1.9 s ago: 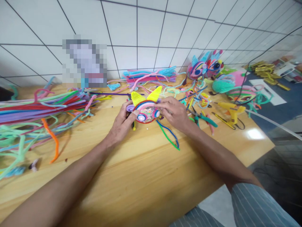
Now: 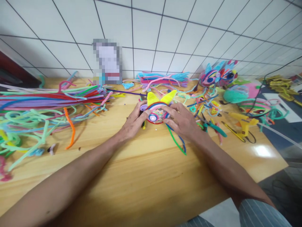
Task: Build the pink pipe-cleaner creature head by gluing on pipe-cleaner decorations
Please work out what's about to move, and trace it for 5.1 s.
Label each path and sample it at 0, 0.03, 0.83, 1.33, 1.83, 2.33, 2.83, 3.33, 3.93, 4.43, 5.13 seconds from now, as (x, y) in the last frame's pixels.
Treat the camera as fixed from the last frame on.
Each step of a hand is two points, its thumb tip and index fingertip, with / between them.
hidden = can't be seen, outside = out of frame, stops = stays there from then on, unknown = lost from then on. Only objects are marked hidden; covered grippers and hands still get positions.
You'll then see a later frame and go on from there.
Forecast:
left hand: (149, 110)/(149, 103) (148, 110)/(149, 103) (150, 109)/(151, 104) (153, 109)/(150, 105) (151, 109)/(149, 104) (151, 109)/(149, 103) (145, 99)/(146, 99) (134, 139)/(137, 136) (185, 225)/(199, 223) (150, 160)/(160, 157) (39, 53)/(66, 73)
right hand: (164, 119)/(160, 107) (165, 119)/(160, 107) (164, 119)/(159, 108) (161, 122)/(157, 108) (161, 121)/(157, 107) (161, 121)/(157, 106) (160, 120)/(158, 104) (158, 121)/(158, 105) (157, 121)/(158, 102) (159, 122)/(160, 104) (160, 121)/(161, 105)

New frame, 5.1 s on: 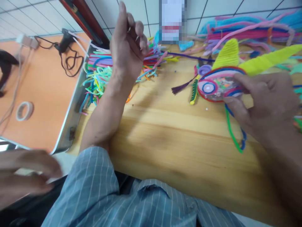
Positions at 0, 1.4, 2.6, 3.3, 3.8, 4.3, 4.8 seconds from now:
left hand: outside/(130, 26) (162, 33)/(166, 44) (220, 81)/(216, 88) (181, 21)/(184, 51) outside/(169, 23) (160, 6)/(168, 10) (143, 10)/(150, 30)
right hand: (218, 99)/(232, 76) (224, 98)/(228, 78) (225, 97)/(225, 78) (243, 94)/(254, 72) (167, 114)/(171, 115) (153, 107)/(158, 112) (143, 111)/(147, 111)

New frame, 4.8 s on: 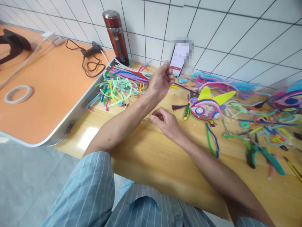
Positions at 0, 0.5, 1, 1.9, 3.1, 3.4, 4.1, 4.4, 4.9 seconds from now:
dark purple pipe cleaner: (184, 87) (184, 87) (184, 87) (184, 87) (190, 88) (185, 95) (166, 106) stops
left hand: (167, 58)/(169, 69) (163, 67)/(165, 75) (140, 108)/(138, 111) (159, 113)/(163, 113) (189, 85)/(192, 85) (182, 90)/(184, 93) (184, 83)/(186, 85) (185, 83)/(188, 84) (184, 83)/(185, 85)
right hand: (152, 117)/(153, 118) (152, 118)/(151, 121) (144, 119)/(142, 121) (163, 115)/(159, 115) (177, 140)/(171, 139) (175, 138)/(172, 139) (171, 140)/(169, 140) (171, 141)/(168, 142) (169, 142)/(167, 144)

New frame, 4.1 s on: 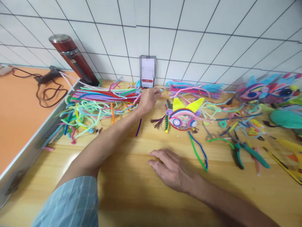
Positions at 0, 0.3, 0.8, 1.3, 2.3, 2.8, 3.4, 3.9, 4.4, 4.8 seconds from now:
small light blue pipe-cleaner piece: (161, 90) (161, 92) (161, 95) (161, 96) (161, 98) stops

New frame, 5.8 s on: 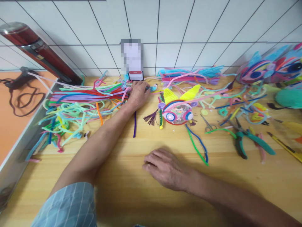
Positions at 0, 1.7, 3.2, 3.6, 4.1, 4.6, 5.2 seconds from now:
right hand: (147, 168)/(147, 170) (148, 165)/(143, 168) (206, 127)/(207, 128) (202, 136)/(198, 136) (180, 182)/(178, 178) (175, 175)/(172, 169) (189, 153)/(185, 153)

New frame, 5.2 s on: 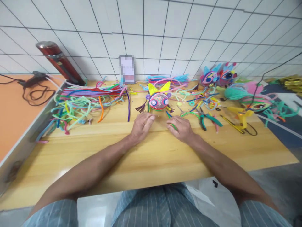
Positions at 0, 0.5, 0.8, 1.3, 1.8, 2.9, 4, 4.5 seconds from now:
pink pipe-cleaner creature head with yellow ears: (159, 100) (159, 101) (159, 102) (159, 103) (159, 102) (161, 103) (155, 106) (156, 106)
right hand: (167, 125)/(165, 125) (174, 95)/(169, 89) (172, 95)/(166, 92) (172, 99)/(165, 97) (169, 100)/(164, 98) (170, 99)/(166, 99) (166, 103)/(160, 104) (166, 103)/(163, 103)

